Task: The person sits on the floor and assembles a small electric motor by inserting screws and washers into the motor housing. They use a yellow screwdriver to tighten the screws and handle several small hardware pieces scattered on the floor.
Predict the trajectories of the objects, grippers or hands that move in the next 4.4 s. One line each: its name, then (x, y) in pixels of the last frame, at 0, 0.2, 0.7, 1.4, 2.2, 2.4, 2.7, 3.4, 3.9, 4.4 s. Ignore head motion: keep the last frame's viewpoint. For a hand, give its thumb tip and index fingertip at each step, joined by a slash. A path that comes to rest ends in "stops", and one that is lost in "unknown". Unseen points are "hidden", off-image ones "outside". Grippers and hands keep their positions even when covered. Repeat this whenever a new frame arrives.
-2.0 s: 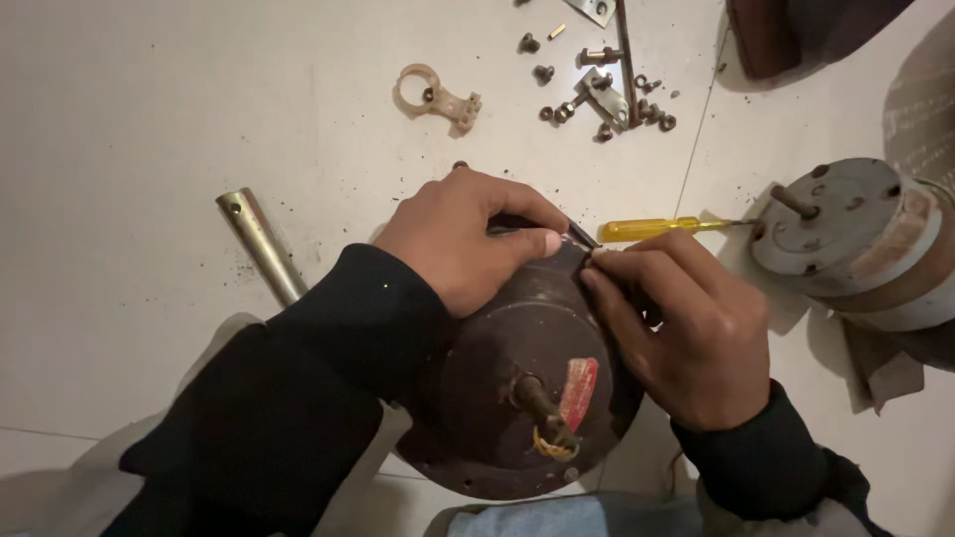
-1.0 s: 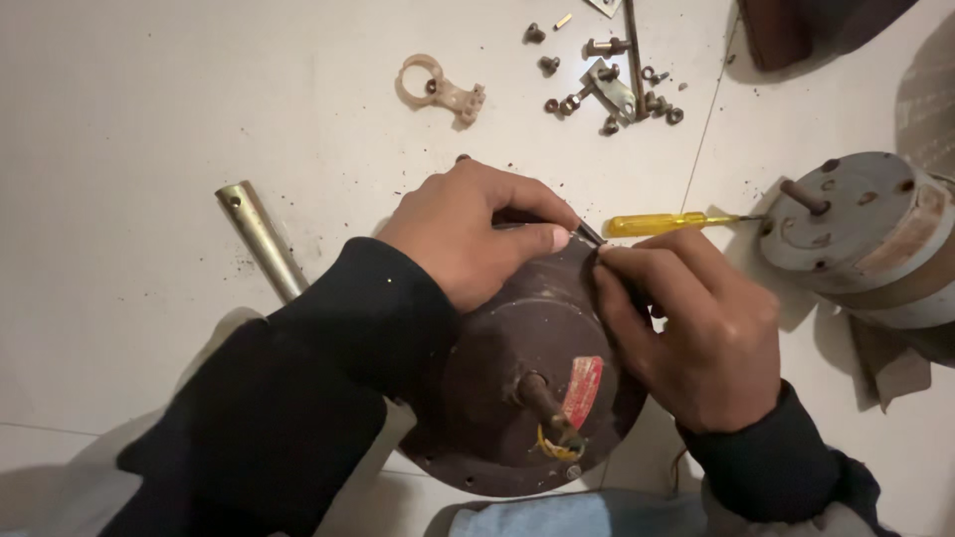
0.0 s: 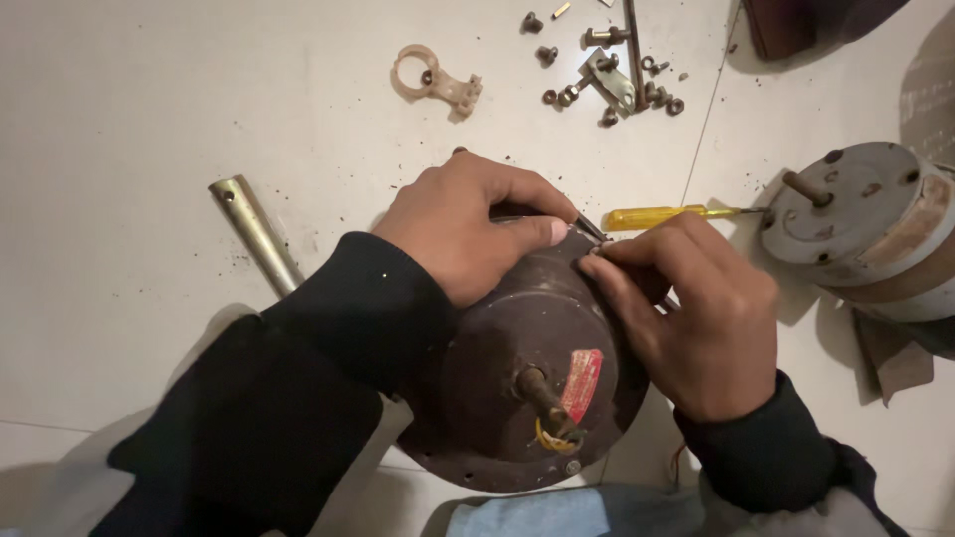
right hand: (590, 264)/(619, 255) (592, 274)/(625, 234) (608, 270)/(610, 244) (610, 280)/(607, 248) (607, 270)/(612, 246) (601, 266)/(625, 252) (596, 276)/(628, 228) (615, 273)/(618, 249) (604, 267)/(613, 242) (587, 255)/(624, 248)

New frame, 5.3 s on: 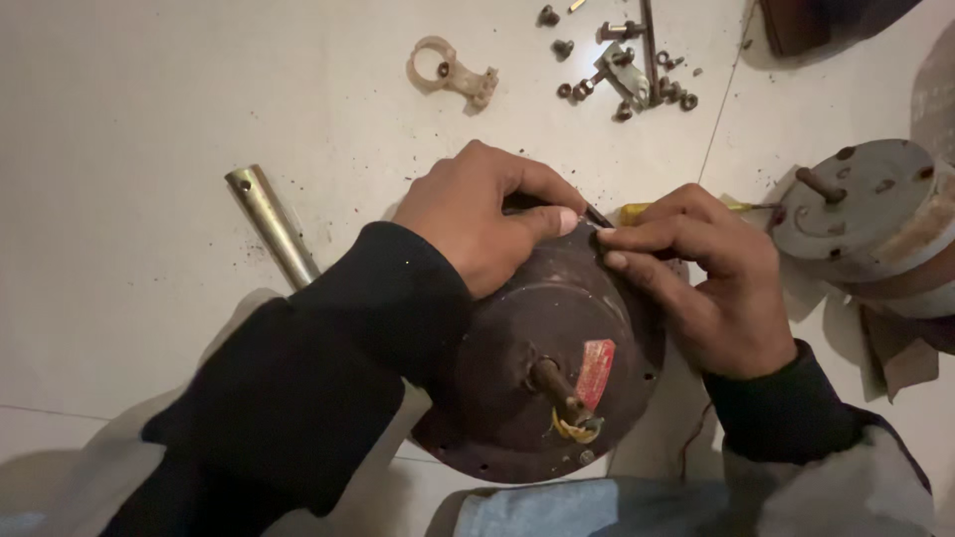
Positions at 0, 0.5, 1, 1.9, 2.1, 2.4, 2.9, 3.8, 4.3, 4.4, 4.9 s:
dark brown round motor housing: (537, 348) (542, 338) (541, 303) (551, 294) (549, 302) (548, 304) (545, 308) (546, 301) (561, 292) stops
yellow screwdriver: (645, 212) (645, 212) (645, 212) (767, 241) (744, 246) (747, 252) (739, 249) (687, 265) (663, 243) (675, 243) (670, 234)
left hand: (569, 220)/(572, 206) (565, 210)/(571, 196) (577, 187)/(577, 169) (601, 209)/(620, 187) (602, 221)/(615, 208) (605, 222)/(618, 206) (596, 219)/(612, 208) (603, 227)/(615, 200) (625, 231)/(610, 175) (623, 237)/(617, 181) (622, 234)/(619, 188)
right hand: (616, 260)/(611, 234) (610, 247)/(616, 231) (688, 181)/(677, 151) (741, 224)/(838, 184) (713, 232)/(795, 200) (721, 234)/(805, 209) (706, 229)/(783, 207) (671, 256)/(692, 229) (715, 229)/(756, 215) (709, 240)/(773, 230) (683, 241)/(722, 221)

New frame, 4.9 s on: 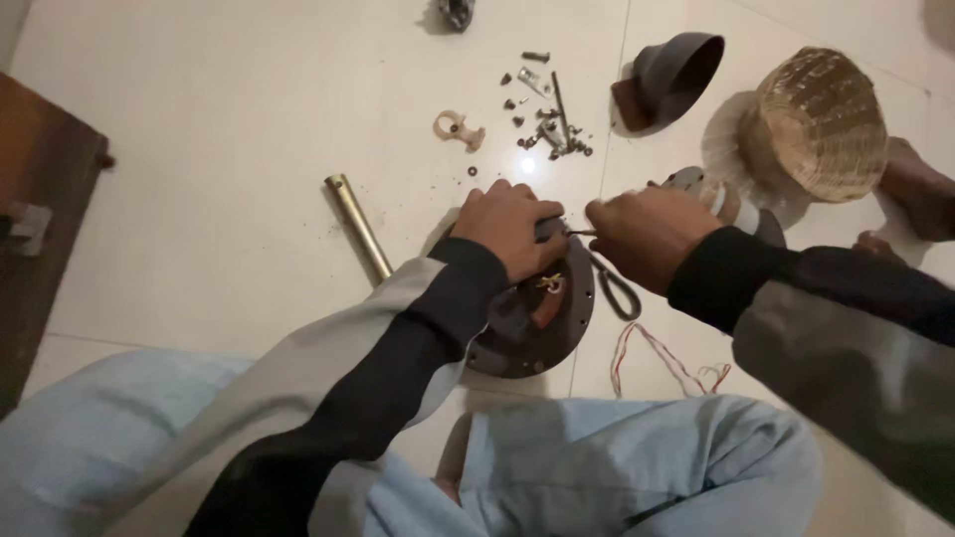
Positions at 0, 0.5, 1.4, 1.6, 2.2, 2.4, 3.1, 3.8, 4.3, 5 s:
dark brown round motor housing: (522, 294) (524, 297) (513, 290) (512, 290) (510, 287) (506, 287) (493, 308) (498, 310) (500, 311) (506, 321)
yellow screwdriver: (591, 233) (582, 233) (600, 234) (609, 250) stops
dark metal rod with loop handle: (603, 272) (603, 272) (603, 272) (603, 270) (605, 276) (628, 236) (676, 290) (648, 276) (640, 271) (621, 255)
left hand: (561, 243)/(555, 216) (559, 243)/(557, 218) (521, 207)/(531, 201) (527, 209)/(529, 204) (551, 232)/(542, 210) (543, 237)/(541, 208) (531, 246)/(544, 238) (531, 241)/(540, 237) (532, 238)/(538, 237) (534, 251)/(536, 248)
right hand: (601, 248)/(624, 234) (584, 238)/(605, 244) (601, 241)/(609, 225) (602, 296)/(617, 274) (607, 293)/(619, 286) (638, 256)/(644, 244) (668, 299)/(645, 263) (651, 284)/(643, 261) (671, 286)/(636, 259) (634, 259)/(612, 256)

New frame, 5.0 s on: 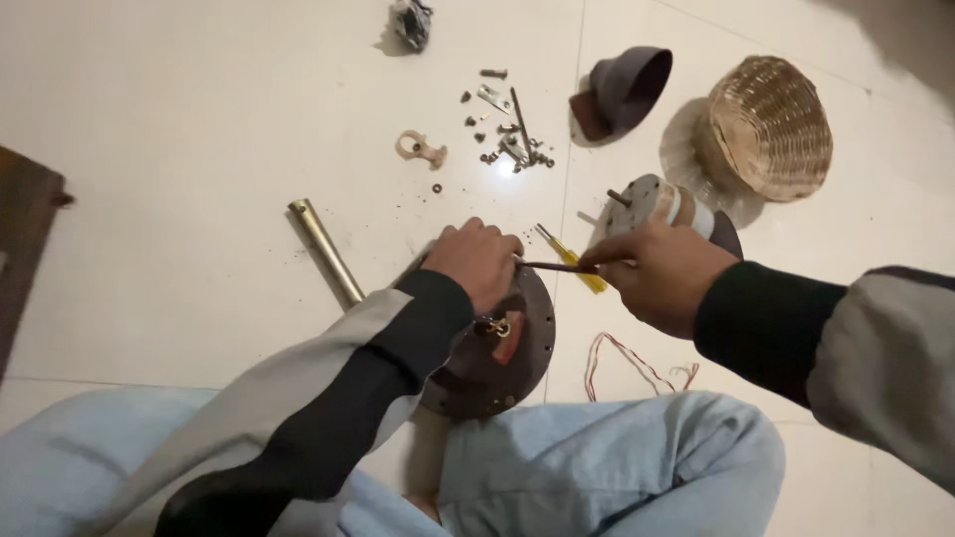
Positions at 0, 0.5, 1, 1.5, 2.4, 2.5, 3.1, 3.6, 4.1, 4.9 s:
dark metal rod with loop handle: (577, 268) (577, 260) (581, 272) (574, 258) (558, 268) (570, 268) (552, 269) (571, 260) (548, 255) (563, 257)
left hand: (507, 260)/(510, 256) (512, 253)/(515, 251) (514, 260)/(514, 260) (531, 271)/(527, 265) (518, 270)/(522, 263) (519, 270)/(521, 263) (533, 275)/(518, 257) (525, 271)/(507, 257) (528, 273)/(514, 263) (524, 266)/(524, 247)
right hand: (601, 265)/(581, 262) (622, 274)/(598, 251) (621, 280)/(605, 278) (599, 265)/(604, 250) (577, 279)/(574, 278) (589, 277)/(594, 268) (583, 287)/(597, 262) (589, 258)/(589, 249) (585, 250)/(605, 247) (602, 272)/(612, 252)

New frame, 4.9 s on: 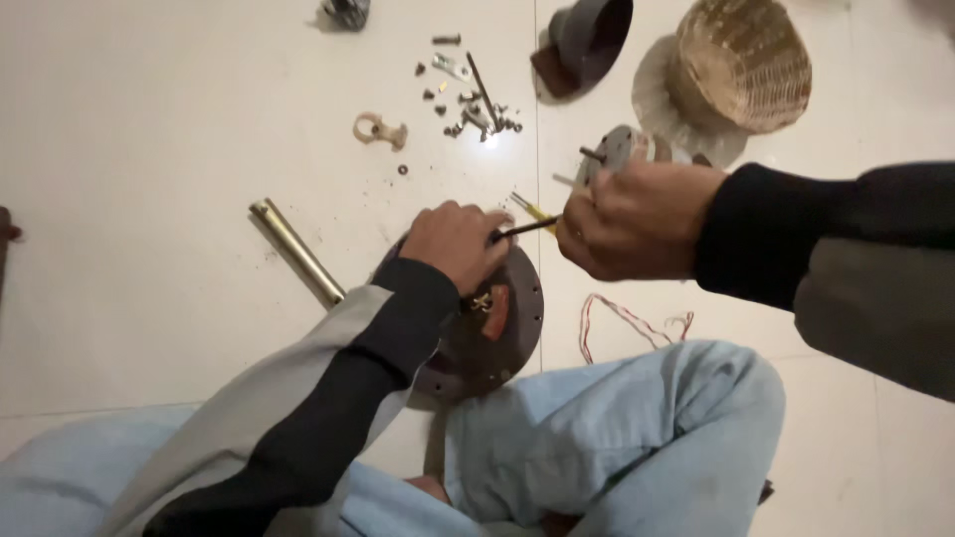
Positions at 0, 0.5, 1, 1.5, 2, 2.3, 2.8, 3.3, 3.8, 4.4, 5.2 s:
dark metal rod with loop handle: (546, 224) (551, 236) (551, 236) (548, 234) (530, 232) (549, 224) (543, 224) (567, 226) (556, 243) (556, 209) (513, 219)
left hand: (510, 239)/(507, 220) (514, 243)/(507, 229) (514, 247)/(513, 238) (521, 257)/(499, 244) (510, 245)/(504, 239) (508, 247)/(503, 241) (505, 245)/(501, 235) (511, 247)/(509, 238) (513, 251)/(499, 244) (485, 232)/(483, 221) (463, 229)/(456, 226)
right hand: (587, 234)/(595, 212) (580, 229)/(566, 233) (594, 238)/(613, 210) (567, 237)/(586, 231) (582, 231)/(575, 221) (563, 220)/(562, 213) (582, 235)/(586, 210) (589, 221)/(583, 207) (588, 243)/(568, 239) (576, 216)/(569, 198) (524, 222)/(523, 209)

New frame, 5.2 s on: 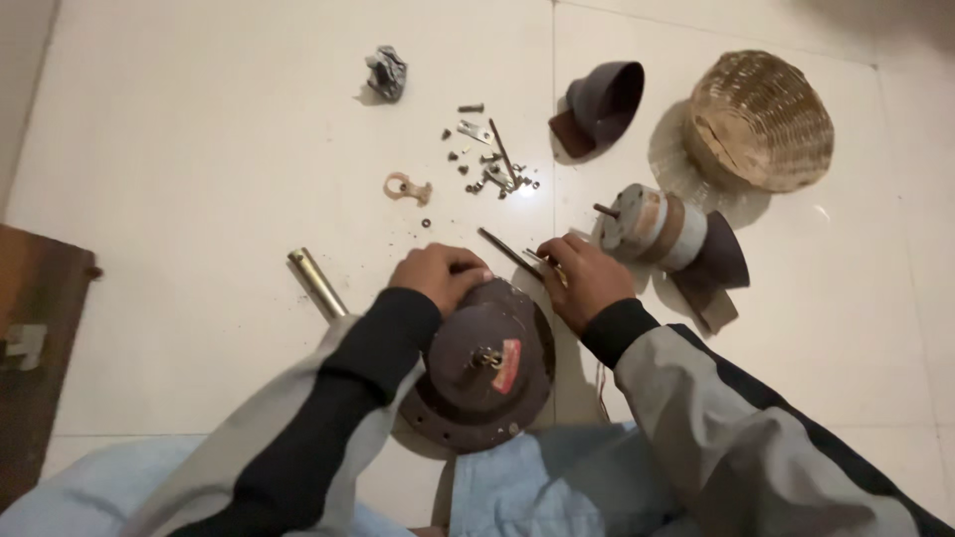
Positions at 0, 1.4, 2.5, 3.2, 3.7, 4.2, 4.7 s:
dark brown round motor housing: (475, 362) (487, 384) (440, 373) (451, 384) (456, 386) (476, 389) (486, 384)
dark metal rod with loop handle: (530, 268) (548, 286) stops
grey cylindrical motor: (657, 228) (637, 225) (657, 244) (644, 268) stops
wicker basket: (761, 122) (761, 122) (761, 122) (745, 128) (702, 139) (714, 142) (714, 142)
dark cup-shaped fan canopy: (606, 101) (606, 101) (606, 101) (606, 101) (606, 101) (619, 51) (600, 133)
left hand: (486, 275)/(480, 272) (540, 357)/(497, 288) (491, 344)/(462, 285) (498, 343)/(474, 302) (492, 330)/(471, 304) (515, 329)/(491, 310) (522, 315)/(495, 301)
right hand: (546, 270)/(545, 257) (614, 260)/(614, 183) (616, 265)/(650, 192) (695, 191)/(679, 172) (649, 190)/(654, 161) (605, 92)/(622, 86) (594, 172)/(606, 150)

